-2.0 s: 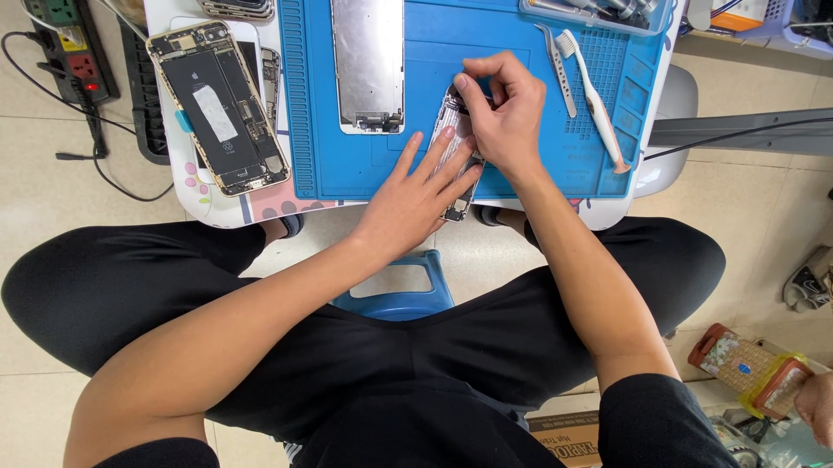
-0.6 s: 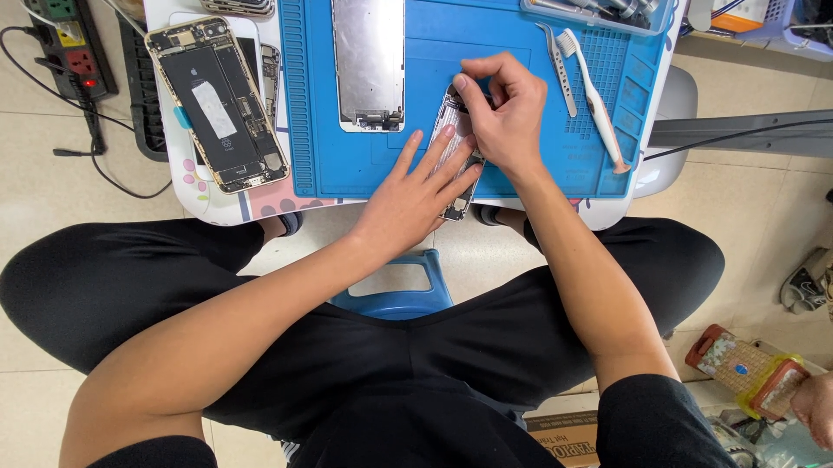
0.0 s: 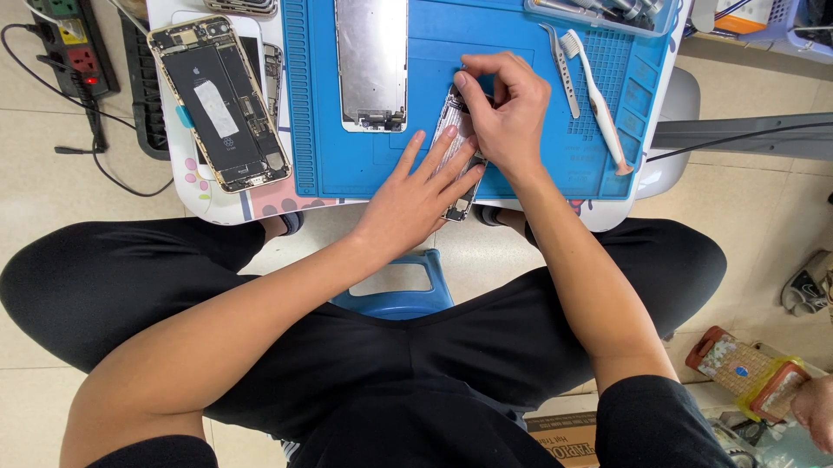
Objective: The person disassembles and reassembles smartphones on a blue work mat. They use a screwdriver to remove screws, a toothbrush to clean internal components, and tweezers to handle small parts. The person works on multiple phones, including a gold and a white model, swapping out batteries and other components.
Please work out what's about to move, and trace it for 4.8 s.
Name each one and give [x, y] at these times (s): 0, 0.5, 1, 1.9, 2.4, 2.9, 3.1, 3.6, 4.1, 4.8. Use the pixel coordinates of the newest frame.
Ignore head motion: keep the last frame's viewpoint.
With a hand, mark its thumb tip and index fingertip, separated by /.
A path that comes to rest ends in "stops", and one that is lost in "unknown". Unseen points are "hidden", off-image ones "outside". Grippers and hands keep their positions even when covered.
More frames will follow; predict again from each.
left hand: [447, 218]/[487, 167] [448, 218]/[486, 166] [449, 219]/[488, 166] [448, 219]/[486, 165] [447, 219]/[488, 166] [452, 232]/[484, 210] [459, 219]/[471, 213] stops
right hand: [461, 72]/[463, 62] [460, 72]/[461, 60] [460, 71]/[463, 60] [462, 75]/[462, 67] [459, 79]/[461, 73] [459, 80]/[463, 79] [460, 84]/[463, 83] [455, 90]/[457, 95] [451, 95]/[454, 99] [449, 103]/[453, 109]

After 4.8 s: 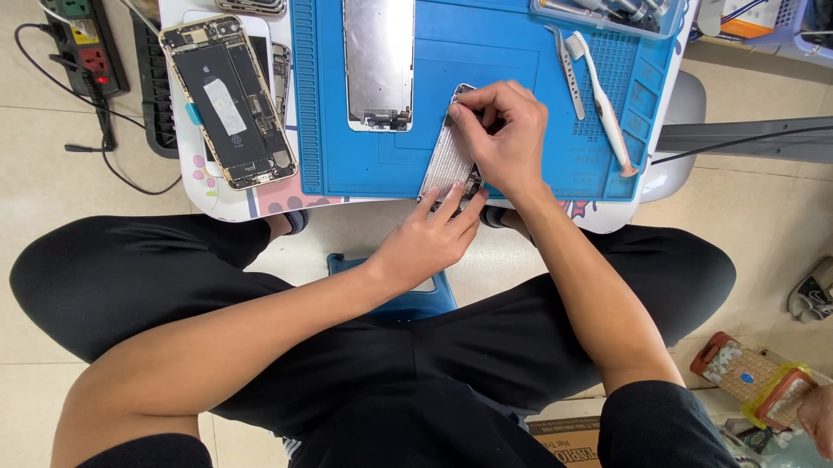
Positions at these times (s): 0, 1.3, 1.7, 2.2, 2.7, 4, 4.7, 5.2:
right hand: [455, 104]/[458, 110] [447, 115]/[449, 117] [447, 115]/[452, 117] [443, 124]/[449, 118] [441, 126]/[448, 122] [439, 130]/[445, 126] stops

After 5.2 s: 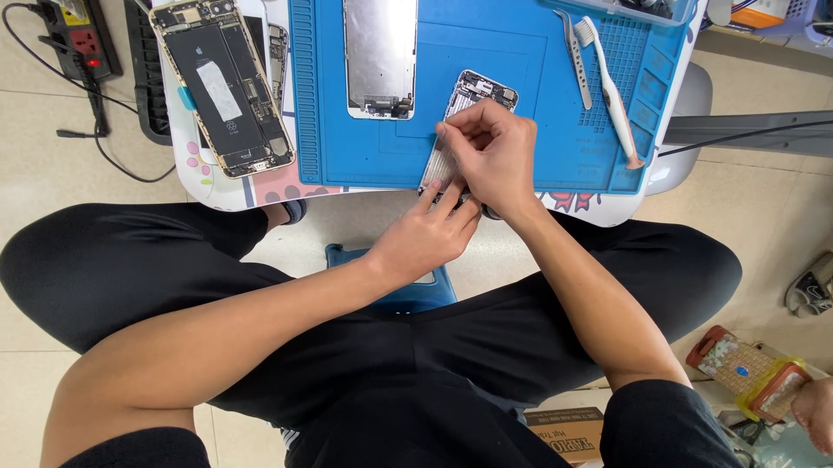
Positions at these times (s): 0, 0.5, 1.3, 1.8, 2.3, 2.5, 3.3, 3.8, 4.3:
open silver phone chassis without battery: [467, 139] [466, 129] [451, 71] [488, 121] [477, 105] [476, 106] [474, 104] [474, 112] [477, 123]
left hand: [459, 214]/[478, 207] [456, 203]/[474, 197] [441, 94]/[448, 101] [462, 128]/[463, 137] [436, 99]/[448, 103] [428, 108]/[449, 104] [498, 136]/[496, 93] [455, 159]/[469, 57] [463, 158]/[461, 69]
right hand: [440, 123]/[446, 121] [502, 68]/[518, 59] [553, 87]/[547, 73] [572, 96]/[565, 88] [571, 118]/[562, 109] [578, 116]/[566, 109] [575, 121]/[566, 114] [532, 120]/[528, 112] [530, 121]/[526, 113]

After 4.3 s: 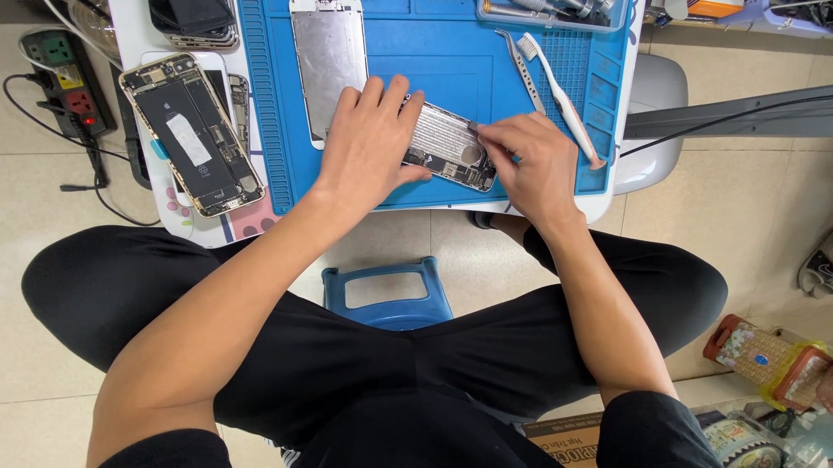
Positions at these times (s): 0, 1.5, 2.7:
left hand: [429, 175]/[413, 94] [421, 185]/[394, 125] [420, 186]/[393, 128]
right hand: [485, 135]/[479, 128] [469, 140]/[464, 137] [471, 138]/[467, 137]

